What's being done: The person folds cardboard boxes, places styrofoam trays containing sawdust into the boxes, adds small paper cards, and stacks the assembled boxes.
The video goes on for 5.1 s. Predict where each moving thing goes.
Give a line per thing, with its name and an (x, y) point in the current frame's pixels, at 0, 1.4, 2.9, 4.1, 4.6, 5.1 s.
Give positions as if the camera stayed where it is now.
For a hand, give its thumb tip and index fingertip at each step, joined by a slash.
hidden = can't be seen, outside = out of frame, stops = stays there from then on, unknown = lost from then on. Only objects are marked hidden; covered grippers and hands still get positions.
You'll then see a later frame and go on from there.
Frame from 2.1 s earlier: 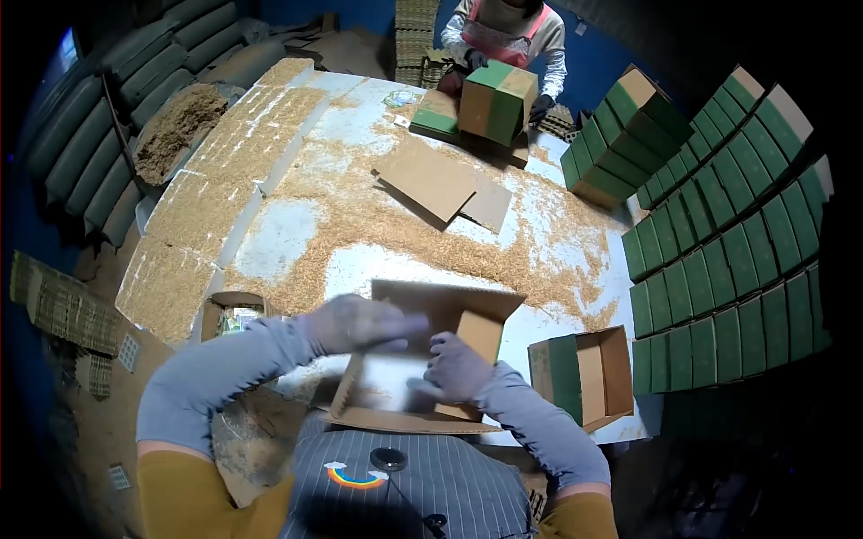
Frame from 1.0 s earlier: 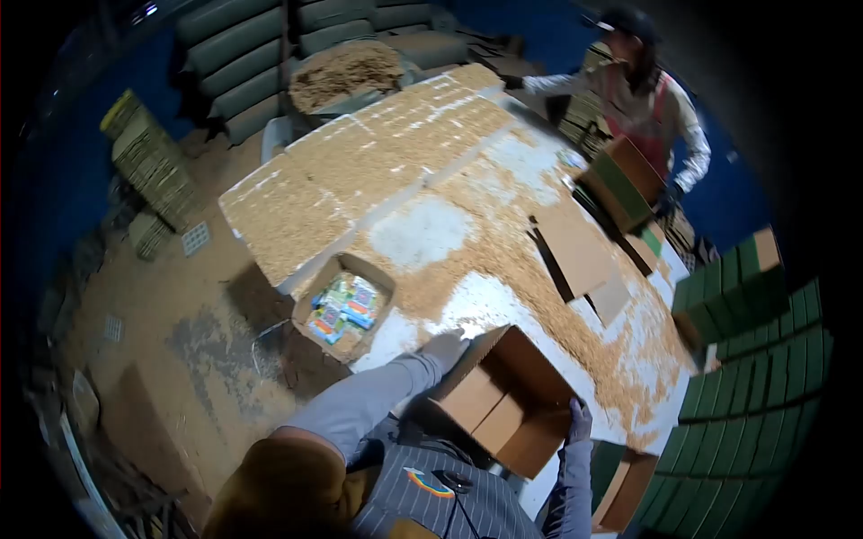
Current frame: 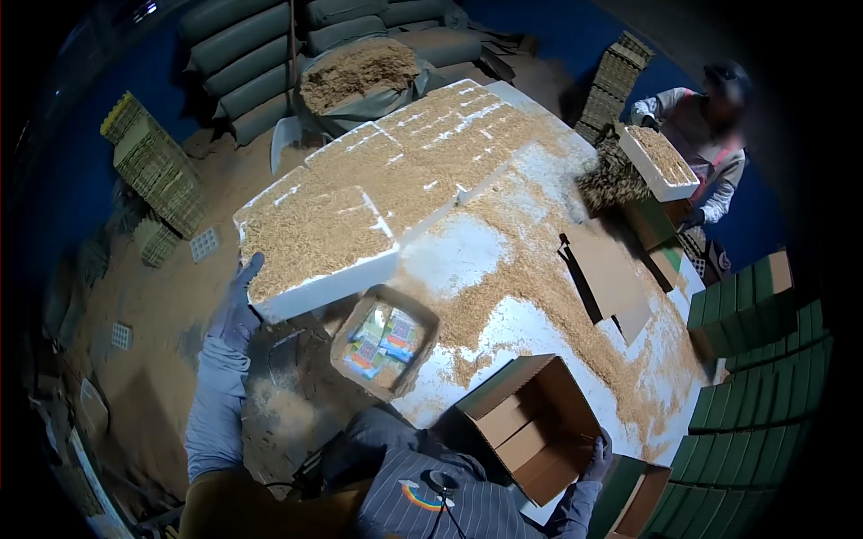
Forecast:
green and brown cardboard box: (533, 429) (592, 409) (549, 425) outside (640, 488) (641, 492)
styrofoam tray of sawdust: (317, 245) (566, 409) hidden hidden hidden hidden
brown cardboard sheet: (601, 269) (605, 274) (552, 429) outside (649, 493) (652, 500)
left hand: (269, 260)/(272, 243) (527, 413)/(532, 393) (527, 417)/(534, 412) (648, 459)/(645, 433) (624, 444)/(619, 442) outside
right hand: (598, 437)/(597, 428) (606, 314)/(609, 299) (534, 467)/(531, 464) outside outside/(598, 534) outside

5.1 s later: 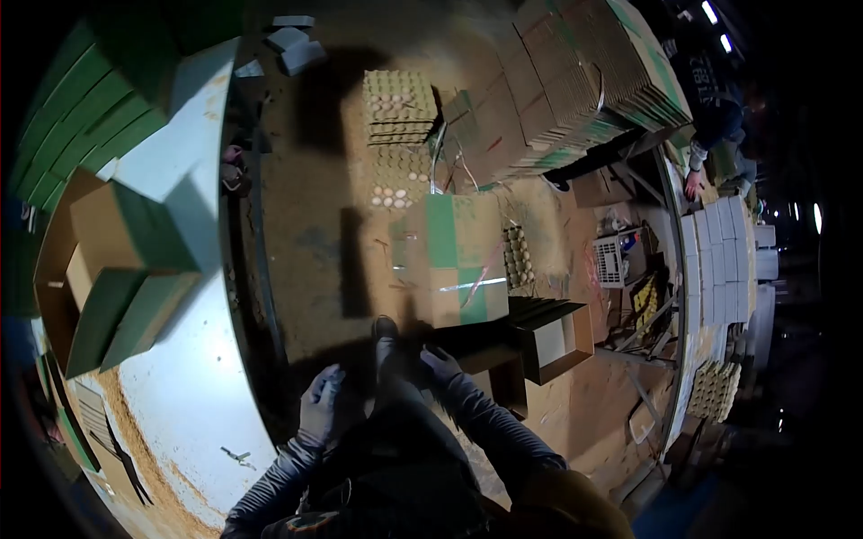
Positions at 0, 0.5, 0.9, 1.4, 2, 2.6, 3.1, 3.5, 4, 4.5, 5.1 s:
green and brown cardboard box: (456, 259) (456, 259) (460, 266) (383, 295) (242, 471) (249, 475) (226, 515) (208, 527) outside (216, 517) (228, 474)
left hand: (334, 380)/(336, 367) (437, 316)/(427, 308) (448, 281)/(437, 281) (307, 380)/(272, 348) (306, 531)/(271, 533) (314, 531)/outside outside outside unknown
right hand: (422, 350)/(421, 344) (510, 279)/(514, 284) (507, 287)/(500, 302) (428, 386)/(414, 375) (323, 526)/(316, 517) (221, 452)/(195, 426) (183, 530)/(158, 519) outside outside outside/(184, 526) (157, 483)/(160, 476)

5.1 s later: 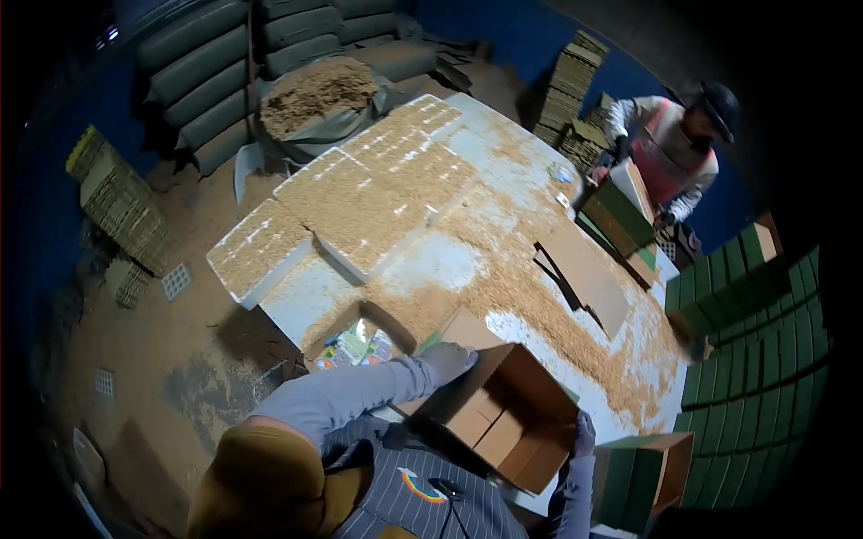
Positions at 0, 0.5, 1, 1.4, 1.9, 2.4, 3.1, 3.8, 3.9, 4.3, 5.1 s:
green and brown cardboard box: (502, 418) (504, 429) (504, 411) (493, 456) (504, 400) (502, 396) (502, 396) (503, 395) (518, 397) (490, 391) outside
styrofoam tray of sawdust: (348, 209) (345, 201) (509, 277) (528, 384) (494, 399) (494, 399) (494, 399) hidden hidden hidden hidden
brown cardboard sheet: (573, 265) (573, 265) (573, 265) (573, 265) (573, 265) (584, 275) (648, 392) (507, 402) (525, 405) (498, 395) outside
small carton of colorful cards: (359, 344) (359, 344) (359, 344) (359, 344) (359, 344) (379, 326) (377, 316) stops
left hand: (474, 349)/(467, 337) (368, 239)/(336, 243) (457, 291)/(461, 257) (514, 364)/(514, 326) (491, 378)/(493, 347) (368, 304)/(359, 292) (397, 306)/(395, 291) (486, 391)/(489, 383) (497, 381)/(507, 375) (472, 377)/(458, 344) (650, 455)/(640, 432)
right hand: (582, 415)/(577, 411) (576, 433)/(567, 427) (587, 402)/(579, 399) (582, 391)/(572, 387) (575, 315)/(589, 301) (589, 317)/(592, 319) (643, 454)/(644, 450) (512, 447)/(510, 443) (550, 440)/(551, 432) (523, 417)/(532, 410) outside

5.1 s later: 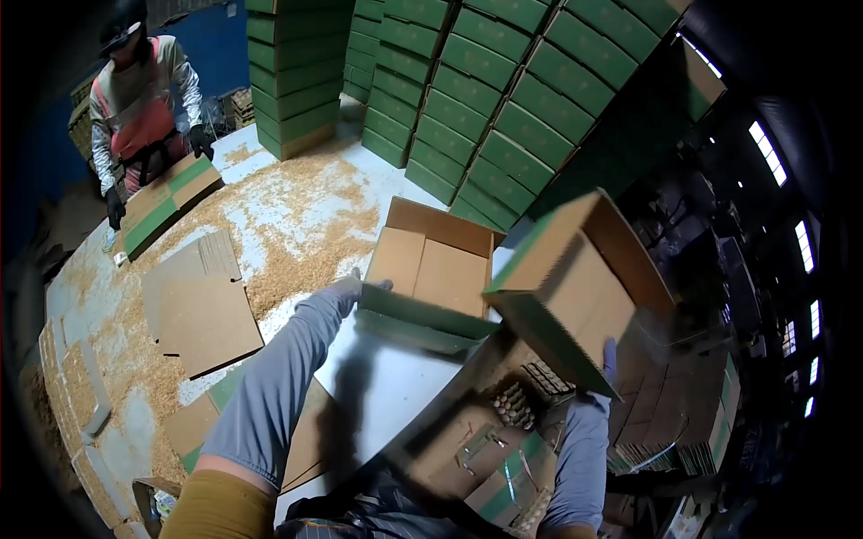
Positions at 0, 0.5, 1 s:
green and brown cardboard box: (580, 290) (441, 248) (441, 248)
flattened green and brown boxes: (256, 431) (244, 420) (212, 468)
brown cardboard sheet: (587, 303) (427, 243) (427, 243)
left hand: (385, 277)/(359, 269) (305, 388)/(281, 358) (238, 527)/(218, 503)
right hand: (610, 340)/(584, 326) (469, 348)/(462, 344) (310, 422)/(304, 400)

